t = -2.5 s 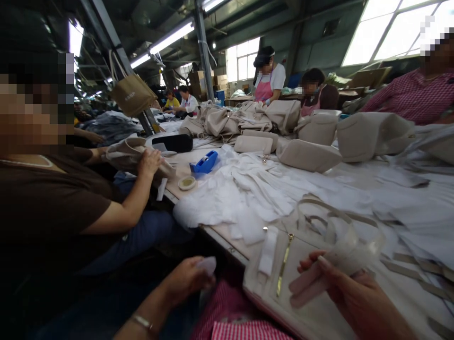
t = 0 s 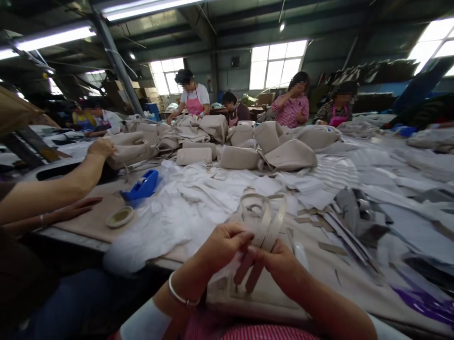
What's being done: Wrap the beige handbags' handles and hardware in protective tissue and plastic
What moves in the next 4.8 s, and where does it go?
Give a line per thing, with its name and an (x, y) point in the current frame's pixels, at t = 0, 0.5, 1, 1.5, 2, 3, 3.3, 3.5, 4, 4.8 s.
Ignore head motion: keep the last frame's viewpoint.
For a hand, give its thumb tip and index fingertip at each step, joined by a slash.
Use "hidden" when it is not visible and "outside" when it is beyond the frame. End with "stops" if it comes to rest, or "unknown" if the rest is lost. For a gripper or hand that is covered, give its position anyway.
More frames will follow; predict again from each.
beige handbag with straps and gold zipper: (255, 274) (273, 279) (272, 282) (273, 281) (272, 281) (272, 282) (272, 282) (271, 280) (269, 281) (266, 281)
translucent white protective sleeve: (236, 253) (234, 259) (230, 264) (230, 261) (230, 263) (230, 262) (229, 260) (229, 259) (230, 250) (234, 247)
left hand: (255, 235)/(252, 252) (246, 241)/(240, 244) (237, 248)/(231, 253) (238, 254)/(233, 257) (237, 251)/(232, 252) (235, 247)/(234, 249) (234, 246)/(234, 248) (234, 246)/(236, 250) (244, 249)/(245, 253) (248, 243)/(250, 251)
right hand: (247, 248)/(240, 257) (288, 219)/(285, 223) (275, 221)/(274, 230) (269, 214)/(267, 220) (270, 214)/(268, 218) (271, 216)/(267, 224) (271, 215)/(268, 225) (270, 216)/(268, 227) (251, 233)/(248, 238) (247, 234)/(256, 244)

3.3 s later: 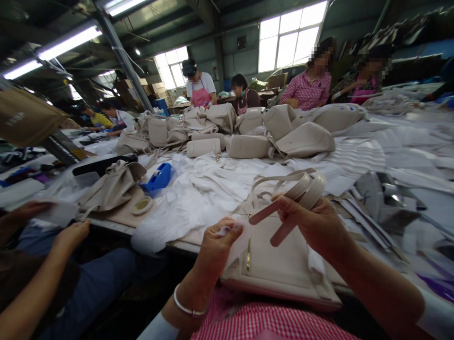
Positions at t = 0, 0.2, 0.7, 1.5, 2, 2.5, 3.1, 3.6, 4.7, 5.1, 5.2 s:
beige handbag with straps and gold zipper: (278, 259) (278, 258) (276, 260) (274, 260) (275, 246) (280, 248) (274, 259) stops
translucent white protective sleeve: (238, 241) (238, 240) (238, 231) (243, 229) (233, 225) (246, 223) (237, 244) (235, 245) (244, 229) (233, 228) (234, 225)
left hand: (242, 228)/(242, 230) (243, 228)/(244, 232) (251, 231)/(253, 234) (256, 225)/(258, 234) (243, 218)/(250, 224) (263, 221)/(257, 234) (253, 228)/(256, 230) (249, 226)/(247, 227) (255, 238)/(257, 244) (234, 229)/(232, 217) (235, 227)/(237, 222)
right hand: (278, 197)/(276, 207) (276, 198)/(276, 210) (258, 215)/(256, 221) (255, 217)/(263, 227) (261, 206)/(270, 214) (261, 202)/(263, 216) (257, 220)/(261, 228) (296, 185)/(286, 192) (261, 185)/(252, 192) (252, 188)/(247, 186) (249, 192)/(243, 191)

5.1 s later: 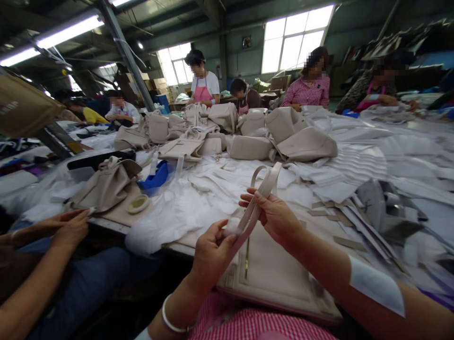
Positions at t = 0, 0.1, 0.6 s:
beige handbag with straps and gold zipper: (277, 270) (276, 269) (269, 259)
translucent white protective sleeve: (233, 233) (234, 231) (215, 233)
left hand: (234, 235)/(232, 222) (235, 233)/(237, 228) (216, 236)/(222, 237)
right hand: (254, 193)/(249, 191) (251, 197)/(244, 195) (220, 231)/(212, 225)

